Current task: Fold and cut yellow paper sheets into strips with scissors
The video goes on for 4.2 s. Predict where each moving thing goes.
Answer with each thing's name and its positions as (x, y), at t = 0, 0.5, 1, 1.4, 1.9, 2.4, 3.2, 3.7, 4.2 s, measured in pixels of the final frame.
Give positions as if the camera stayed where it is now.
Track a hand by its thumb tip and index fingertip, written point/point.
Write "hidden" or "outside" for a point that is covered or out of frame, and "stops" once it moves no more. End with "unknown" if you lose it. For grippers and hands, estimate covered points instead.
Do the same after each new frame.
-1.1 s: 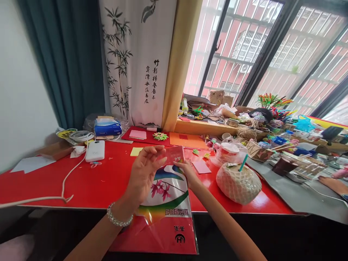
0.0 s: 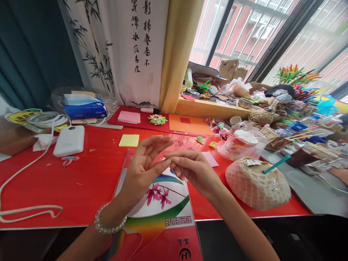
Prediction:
plastic-wrapped pack of colored paper: (155, 197) (153, 196) (153, 197) (156, 203) (156, 202) (156, 203) (156, 203) (168, 190) (150, 122)
left hand: (169, 162)/(162, 140) (148, 212)/(158, 191) (147, 216)/(157, 197) (150, 216)/(158, 202) (168, 155)/(167, 154) (165, 148)/(165, 152) (165, 145)/(165, 147) (132, 131)/(132, 134) (113, 120)/(123, 124)
right hand: (171, 160)/(166, 158) (192, 180)/(184, 170) (195, 177)/(186, 169) (190, 171)/(190, 157) (178, 163)/(181, 147) (184, 161)/(189, 143) (176, 177)/(173, 174) (191, 157)/(190, 157) (215, 157)/(205, 141)

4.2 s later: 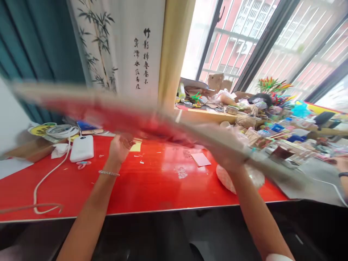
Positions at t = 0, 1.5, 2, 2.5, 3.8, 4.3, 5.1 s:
plastic-wrapped pack of colored paper: (155, 127) (171, 193) (172, 195) (172, 195) (172, 195) (172, 191) (172, 191)
left hand: (123, 128)/(131, 131) (145, 160)/(148, 157) (144, 160)/(147, 158) (145, 159)/(145, 158) (147, 149)/(145, 151) (160, 155)/(159, 157) (158, 152)/(156, 154)

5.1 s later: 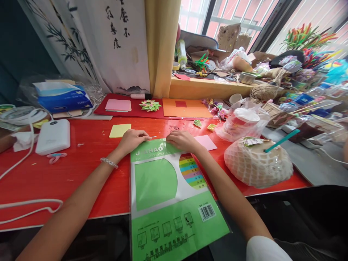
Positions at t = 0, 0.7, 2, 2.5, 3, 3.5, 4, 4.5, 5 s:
plastic-wrapped pack of colored paper: (167, 185) (167, 186) (167, 185) (167, 186) (168, 186) (170, 195) stops
left hand: (150, 137)/(149, 140) (161, 140)/(155, 138) (161, 139)/(158, 141) (160, 138)/(156, 139) (161, 137)/(157, 140) (164, 140)/(160, 143) (162, 140)/(159, 144) (161, 145)/(158, 146) (160, 146)/(157, 147)
right hand: (168, 141)/(167, 142) (168, 136)/(167, 137) (178, 127)/(179, 131) (164, 136)/(163, 142) (172, 131)/(168, 134) (171, 135)/(171, 138) (171, 133)/(170, 136) (168, 135)/(165, 138) (167, 140)/(168, 144)

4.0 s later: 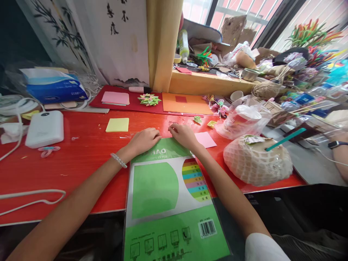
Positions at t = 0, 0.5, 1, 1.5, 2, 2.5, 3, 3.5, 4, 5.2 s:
plastic-wrapped pack of colored paper: (167, 192) (168, 192) (168, 192) (168, 195) (169, 204) (169, 204) (169, 203) (169, 204) (169, 198) (170, 224)
left hand: (161, 136)/(158, 139) (159, 141)/(157, 141) (159, 141)/(156, 143) (160, 152)/(151, 144) (163, 160)/(153, 152) (163, 161)/(153, 153) (164, 160)/(151, 154) (163, 161)/(151, 155) (161, 156)/(151, 153) (153, 212)/(163, 217)
right hand: (171, 128)/(169, 132) (167, 130)/(164, 134) (166, 136)/(167, 140) (168, 135)/(171, 140) (170, 139)/(175, 145) (168, 140)/(174, 146) (169, 139)/(176, 144) (169, 140)/(176, 145) (176, 135)/(181, 141) (198, 207)/(189, 207)

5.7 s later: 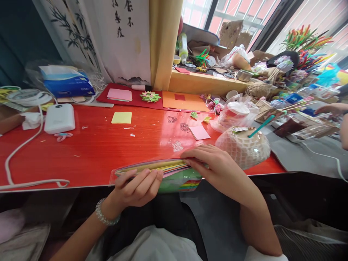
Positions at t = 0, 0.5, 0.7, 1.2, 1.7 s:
left hand: (155, 171)/(160, 177) (155, 170)/(161, 170) stops
right hand: (187, 160)/(180, 160) (185, 160)/(180, 160) (184, 159)/(179, 159) (183, 158)/(177, 157) (182, 157)/(174, 155)

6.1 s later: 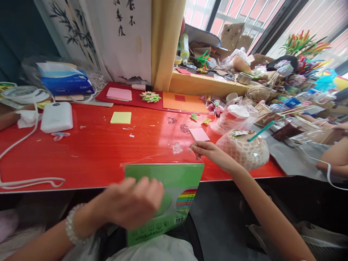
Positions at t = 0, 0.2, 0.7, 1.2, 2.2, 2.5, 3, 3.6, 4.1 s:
plastic-wrapped pack of colored paper: (163, 199) (163, 201) (161, 209) (162, 202) (160, 188) (163, 188) (169, 188) (174, 186) (173, 183)
left hand: (154, 194)/(163, 185) (168, 179)/(171, 166) (162, 195)/(169, 187) (161, 201)/(166, 195) (166, 192)/(171, 193) (166, 189)/(171, 193) (166, 188)/(171, 188) (173, 189)/(175, 184) (172, 186)/(176, 182)
right hand: (191, 147)/(194, 154) (201, 137)/(196, 143) (182, 179)/(175, 169) (181, 173)/(181, 177) (188, 195)/(182, 184) (196, 195)/(190, 184) (227, 189)/(219, 184) (185, 245)/(171, 235) (191, 193)/(181, 175)

